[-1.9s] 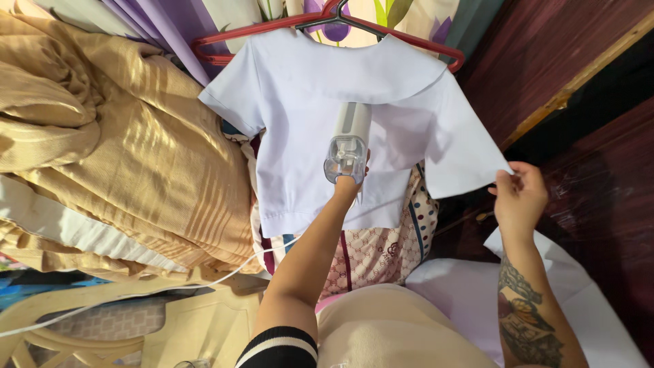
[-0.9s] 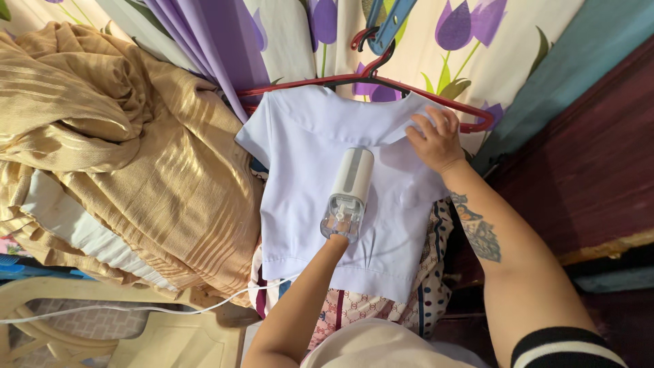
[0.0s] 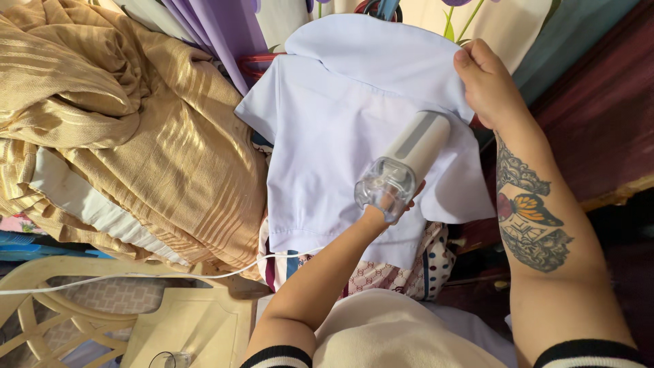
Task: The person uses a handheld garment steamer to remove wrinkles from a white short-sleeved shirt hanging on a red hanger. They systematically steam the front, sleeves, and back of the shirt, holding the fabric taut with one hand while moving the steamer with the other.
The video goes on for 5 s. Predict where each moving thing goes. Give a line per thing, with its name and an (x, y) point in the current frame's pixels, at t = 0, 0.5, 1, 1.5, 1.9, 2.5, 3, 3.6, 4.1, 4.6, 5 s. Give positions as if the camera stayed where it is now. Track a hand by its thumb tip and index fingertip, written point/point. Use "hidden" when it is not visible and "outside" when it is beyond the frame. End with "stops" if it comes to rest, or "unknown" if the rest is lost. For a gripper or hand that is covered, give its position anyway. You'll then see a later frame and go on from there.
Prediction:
white handheld garment steamer: (403, 167) (383, 147) (375, 143) (372, 146) (353, 134) (337, 143) (414, 174) (351, 165) (413, 185) (400, 187) (403, 192)
left hand: (397, 183)/(408, 178) (406, 169)/(398, 175) (393, 175)/(398, 161) (398, 165)/(389, 170) (380, 149)/(373, 160) (363, 153)/(360, 165) (437, 184)/(429, 191) (355, 177)/(363, 180) (422, 190)/(427, 192) (423, 197)/(423, 194) (413, 214)/(415, 202)
right hand: (458, 51)/(456, 64) (456, 57)/(455, 72) (467, 57)/(467, 74) (474, 59)/(472, 74) (479, 62)/(476, 78) (478, 73)/(474, 87) (477, 72)/(474, 86) (471, 74)/(467, 87) (469, 75)/(465, 88) (457, 157)/(458, 156) (388, 220)/(393, 213)

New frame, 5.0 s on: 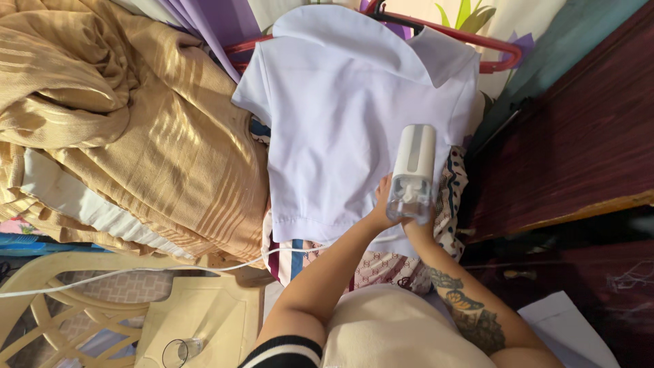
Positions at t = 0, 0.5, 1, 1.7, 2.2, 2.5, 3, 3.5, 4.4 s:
white handheld garment steamer: (413, 174) (365, 181) (361, 178) (328, 152) (320, 122) (321, 157) (327, 146) (320, 194) (315, 175)
white short-sleeved shirt: (356, 131) (361, 125) (365, 124) (378, 129) (387, 124) (390, 127) (384, 124) (380, 122) (392, 132)
left hand: (424, 197)/(425, 184) (325, 221)/(319, 224) (308, 228)/(286, 231) (296, 221)/(292, 217) (305, 203)/(299, 203) (304, 202)/(300, 203) (301, 203)/(302, 206) (305, 221)/(301, 216) (308, 226)/(301, 225)
right hand: (397, 203)/(401, 196) (362, 212)/(362, 213) (347, 209)/(351, 209) (313, 185)/(320, 191) (302, 152)/(309, 165) (305, 181)/(312, 196) (310, 176)/(316, 181) (307, 217)/(313, 223) (300, 200)/(306, 209)

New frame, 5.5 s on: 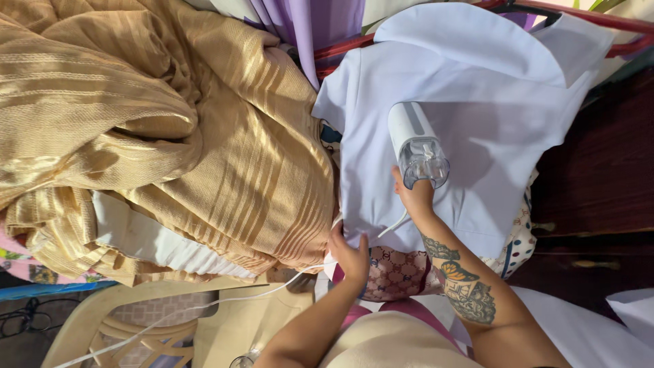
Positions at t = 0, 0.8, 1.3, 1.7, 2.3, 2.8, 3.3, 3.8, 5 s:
white handheld garment steamer: (418, 144) (443, 123) (436, 132) (427, 188) (434, 201) (443, 181) (460, 181) (460, 176) (489, 143)
white short-sleeved shirt: (450, 128) (440, 122) (433, 126) (431, 135) (425, 137) (425, 138) (423, 142) (414, 140) (408, 150)
left hand: (363, 237)/(343, 227) (398, 224)/(389, 231) (405, 234)/(401, 237) (405, 256)/(404, 257) (401, 257)/(397, 258) (397, 259)/(396, 261) (396, 259)/(396, 263) (398, 263)/(395, 261) (391, 254)/(392, 260)
right hand: (394, 169)/(398, 175) (418, 151)/(422, 161) (415, 163)/(420, 169) (411, 215)/(418, 229) (416, 224)/(423, 237) (423, 212)/(428, 215) (436, 209)/(441, 212) (439, 206)/(440, 206) (465, 174)/(467, 173)

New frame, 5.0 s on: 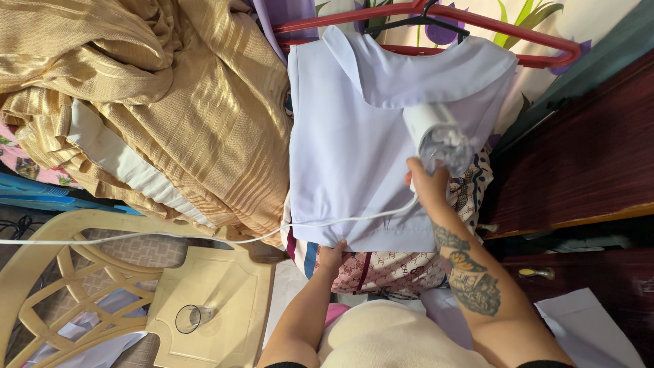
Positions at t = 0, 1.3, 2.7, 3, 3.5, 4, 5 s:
white handheld garment steamer: (437, 138) (410, 199) (445, 190) (448, 182) (422, 225) (419, 238) (403, 239)
left hand: (345, 238)/(346, 245) (338, 243)/(340, 244) (396, 257)/(399, 260) (397, 257)/(399, 261) (395, 259)/(397, 264) (394, 259)/(395, 262) (360, 252)/(360, 249)
right hand: (410, 163)/(416, 165) (395, 221)/(397, 227) (422, 212)/(427, 219) (424, 206)/(427, 214) (407, 248)/(413, 254) (405, 260)/(413, 259) (393, 265)/(395, 270)

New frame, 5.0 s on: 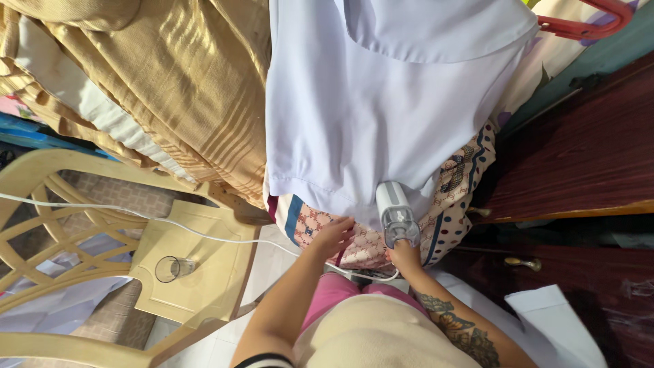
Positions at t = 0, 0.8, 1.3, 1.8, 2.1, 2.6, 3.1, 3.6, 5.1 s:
white handheld garment steamer: (398, 214) (414, 168) (410, 169) (391, 190) (378, 197) (369, 193) (361, 198) (364, 187) (382, 119)
white short-sleeved shirt: (376, 100) (382, 99) (381, 97) (382, 99) (381, 98) (385, 99) (388, 100) (388, 100) (399, 96)
left hand: (351, 223)/(351, 220) (362, 215)/(359, 222) (363, 219)/(359, 222) (356, 211)/(355, 217) (336, 203)/(334, 205) (334, 206)/(333, 208) (336, 206)/(332, 214) (337, 209)/(332, 218) (285, 187)/(277, 192)
right hand: (384, 239)/(386, 244) (393, 192)/(398, 195) (390, 196)/(392, 200) (374, 213)/(377, 213) (365, 222)/(371, 227) (358, 218)/(361, 222) (347, 222)/(352, 228) (348, 210)/(351, 214) (362, 151)/(368, 150)

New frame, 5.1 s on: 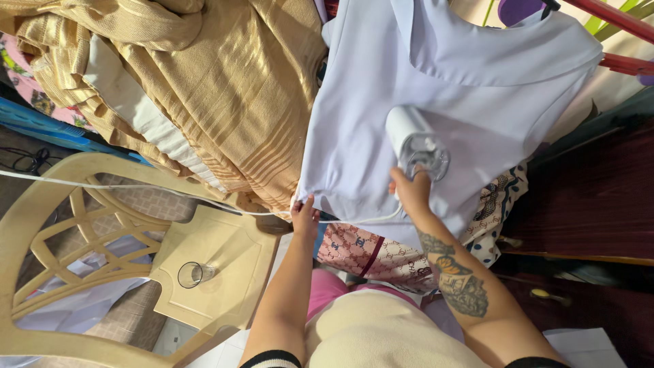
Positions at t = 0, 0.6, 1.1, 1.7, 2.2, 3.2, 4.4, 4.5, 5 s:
white handheld garment steamer: (416, 142) (371, 177) (368, 159) (344, 185) (332, 196) (337, 178) (367, 135) (367, 139) (365, 147)
white short-sleeved shirt: (429, 118) (441, 118) (450, 114) (447, 116) (440, 118) (435, 120) (442, 128) stops
left hand: (311, 196)/(302, 201) (312, 195)/(303, 190) (311, 192)/(308, 191) (309, 193)/(309, 196) (312, 208)/(310, 209) (309, 212)/(310, 212) (309, 215)/(305, 214) (309, 215)/(306, 212) (308, 211)/(309, 208)
right hand: (394, 170)/(399, 169) (359, 202)/(361, 206) (350, 183)/(354, 187) (329, 206)/(331, 210) (317, 220)/(320, 218) (321, 207)/(322, 206) (342, 161)/(341, 164) (343, 165)/(346, 167) (344, 174)/(348, 173)

